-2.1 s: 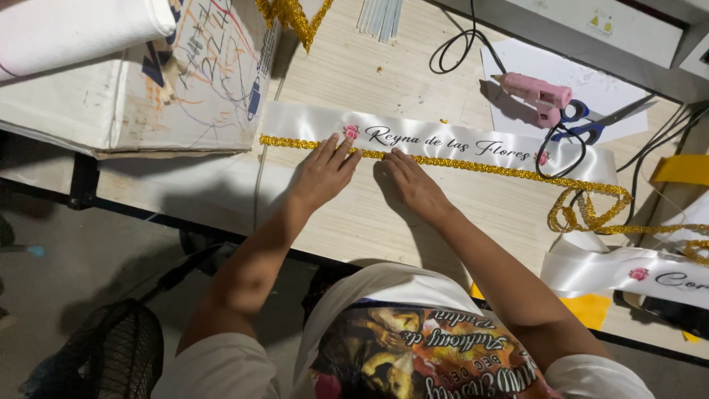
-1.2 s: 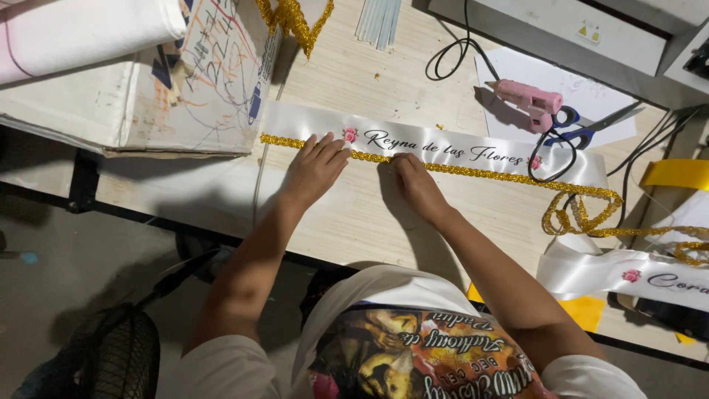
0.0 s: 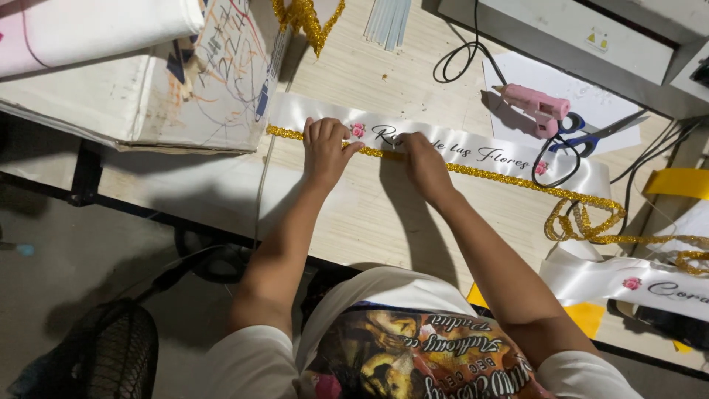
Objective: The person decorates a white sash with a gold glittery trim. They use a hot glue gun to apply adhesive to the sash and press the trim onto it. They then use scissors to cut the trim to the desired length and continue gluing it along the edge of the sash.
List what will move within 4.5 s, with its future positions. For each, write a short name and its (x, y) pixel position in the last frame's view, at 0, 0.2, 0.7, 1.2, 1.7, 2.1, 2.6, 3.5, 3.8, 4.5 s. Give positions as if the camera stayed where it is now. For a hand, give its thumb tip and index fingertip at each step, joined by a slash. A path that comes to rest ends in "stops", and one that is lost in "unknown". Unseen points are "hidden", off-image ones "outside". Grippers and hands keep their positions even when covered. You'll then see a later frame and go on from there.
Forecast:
right hand: (408, 155)/(400, 138) (398, 161)/(391, 145) (391, 159)/(383, 145) (384, 165)/(374, 150) (385, 146)/(388, 144) (377, 148)/(384, 148) (375, 149)/(383, 148) (390, 141)/(391, 144) (391, 157)/(386, 148) (371, 138)/(372, 138)

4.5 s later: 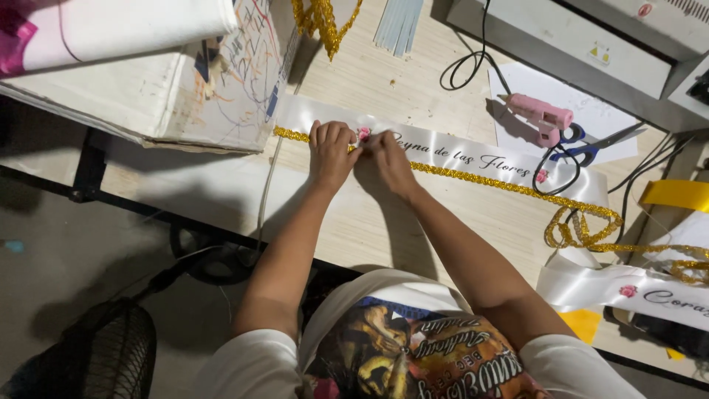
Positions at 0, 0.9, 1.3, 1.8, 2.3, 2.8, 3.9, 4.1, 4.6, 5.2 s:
white "Reyna de las Flores" sash: (449, 153) (452, 148) (450, 149) (482, 133) (580, 111) (616, 123) (684, 192) (632, 208) (588, 208) (476, 159)
gold glittery trim: (460, 175) (463, 171) (461, 172) (486, 169) (559, 146) (555, 171) (604, 147) (572, 172) (543, 183) (479, 195)
left hand: (361, 151)/(353, 139) (337, 130)/(330, 121) (331, 141)/(332, 142) (443, 111)/(440, 106) (566, 65)/outside (574, 81)/(574, 81) (455, 155)/(457, 143) (409, 153)/(409, 144) (367, 187)/(373, 184) (509, 272)/(514, 270)
right hand: (379, 143)/(379, 143) (517, 189)/(515, 197) (507, 180)/(498, 185) (526, 140)/(534, 117) (585, 21)/(551, 22) outside outside outside outside (565, 74)/(465, 103)

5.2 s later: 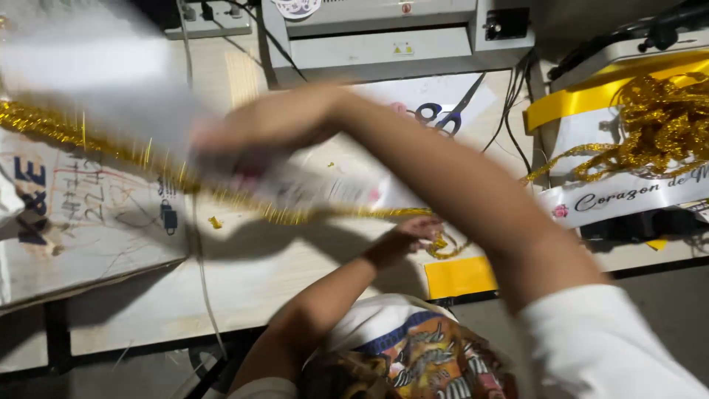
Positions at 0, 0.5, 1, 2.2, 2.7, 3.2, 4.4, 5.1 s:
white "Reyna de las Flores" sash: (310, 186) (287, 259) (292, 239) (278, 249) (284, 243) (300, 195) (342, 183) (350, 182)
gold glittery trim: (332, 211) (319, 266) (365, 207) (331, 225) (332, 217) (346, 186) (378, 179) (380, 177)
blue-handled scissors: (452, 115) (452, 115) (452, 117) (489, 118) (489, 118) (487, 111) (489, 149) (509, 150)
pink hot glue gun: (401, 110) (401, 110) (401, 110) (384, 111) stops
left hand: (438, 248)/(445, 243) (393, 234)/(393, 228) (350, 226)/(356, 218) (401, 210)/(399, 209) (376, 181)/(377, 181) (397, 172)/(400, 176) (423, 183)/(425, 179) (405, 174)/(406, 176)
right hand: (209, 143)/(216, 174) (353, 154)/(346, 147) (435, 129)/(452, 115) (391, 135)/(398, 109) (443, 129)/(453, 114) (461, 124)/(486, 130) (452, 165)/(462, 165) (476, 162)/(487, 162)

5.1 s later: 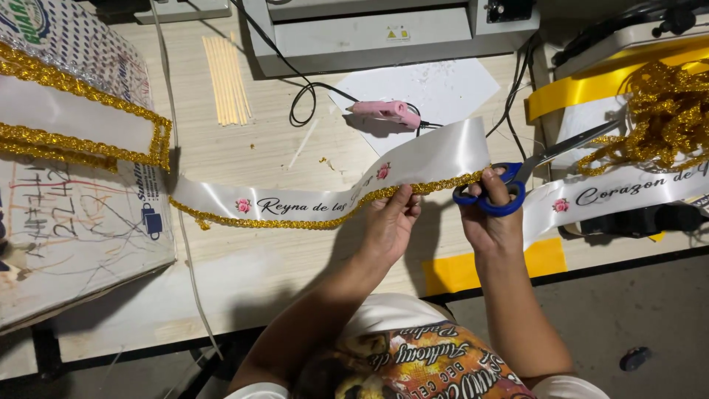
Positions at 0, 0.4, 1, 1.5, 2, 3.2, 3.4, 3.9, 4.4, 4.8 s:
white "Reyna de las Flores" sash: (343, 203) (344, 202) (341, 201) (342, 203) (345, 204) (347, 188) (340, 188) stops
gold glittery trim: (377, 195) (377, 196) (374, 196) (389, 196) (386, 192) (386, 177) (384, 168) (384, 179) stops
blue-handled scissors: (523, 168) (529, 169) (521, 171) (536, 174) (534, 174) (539, 171) stops
left hand: (404, 188)/(406, 188) (406, 189)/(407, 193) (398, 187)/(402, 190) (420, 194)/(418, 199) (416, 187)/(417, 190) (401, 189)/(401, 190) (386, 177)/(387, 172) (400, 180)/(397, 175) (395, 181)/(398, 179) (391, 179)/(393, 180)
right hand: (485, 174)/(497, 174) (489, 173)/(504, 175) (480, 179)/(496, 178) (497, 175)/(511, 176) (495, 173)/(509, 175) (501, 168)/(513, 172) stops

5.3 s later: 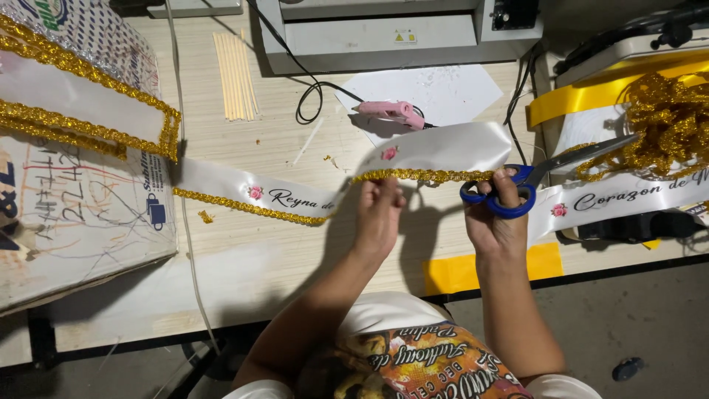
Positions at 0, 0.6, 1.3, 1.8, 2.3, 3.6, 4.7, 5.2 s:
white "Reyna de las Flores" sash: (346, 188) (360, 197) (353, 194) (346, 197) (336, 196) (329, 196) (331, 173) (364, 198)
gold glittery trim: (388, 174) (401, 167) (380, 153) (375, 136) (366, 130) (362, 129) (609, 144) (609, 144)
blue-handled scissors: (534, 173) (514, 177) (434, 201) (424, 183) (413, 170) (409, 168) (510, 127) (505, 116)
left hand: (391, 186)/(394, 187) (449, 158)/(447, 152) (417, 137)/(421, 121) (410, 122)/(422, 113) (399, 113)/(412, 108) (391, 120)/(405, 117) (375, 145)/(372, 140) (398, 234)/(401, 227)
right hand: (496, 173)/(507, 176) (472, 194)/(481, 187) (463, 266)/(419, 232) (453, 238)/(413, 214) (434, 225)/(402, 203) (429, 222)/(397, 200) (494, 160)/(515, 144) (477, 122)/(482, 115)

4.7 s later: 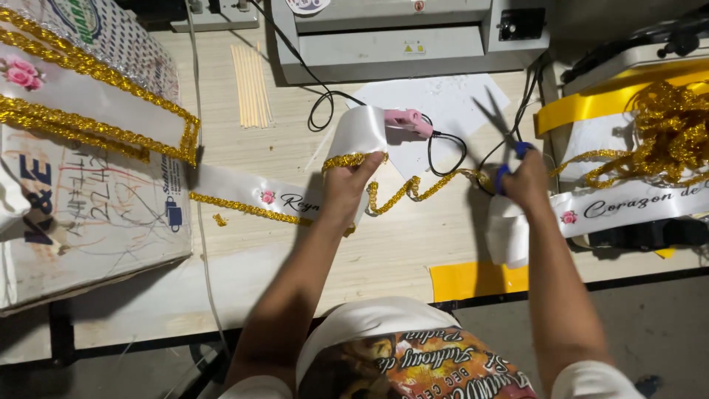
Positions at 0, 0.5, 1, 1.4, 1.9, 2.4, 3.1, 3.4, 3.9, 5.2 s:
white "Reyna de las Flores" sash: (338, 183) (372, 206) (330, 232) (431, 212) (410, 203) (404, 199) (418, 205) (415, 201) (400, 204) (402, 197)
gold glittery trim: (412, 188) (412, 188) (412, 188) (412, 188) (412, 188) (412, 188) (412, 188) (412, 188) (545, 191) (388, 231)
left hand: (381, 156)/(378, 152) (403, 242)/(406, 235) (235, 240)/(234, 222) (181, 223)/(184, 217) (258, 199)/(258, 201) (252, 179)/(251, 179) (413, 208)/(405, 192) (509, 199)/(489, 195) (492, 189)/(480, 186) (363, 236)/(360, 240)
right hand: (496, 172)/(516, 157) (479, 136)/(484, 129) (380, 186)/(368, 192) (495, 187)/(492, 185) (518, 194)/(520, 187) (547, 185)/(554, 173) (549, 182)/(551, 171) (521, 160)/(517, 150) (551, 198)/(554, 193) (414, 225)/(414, 193)

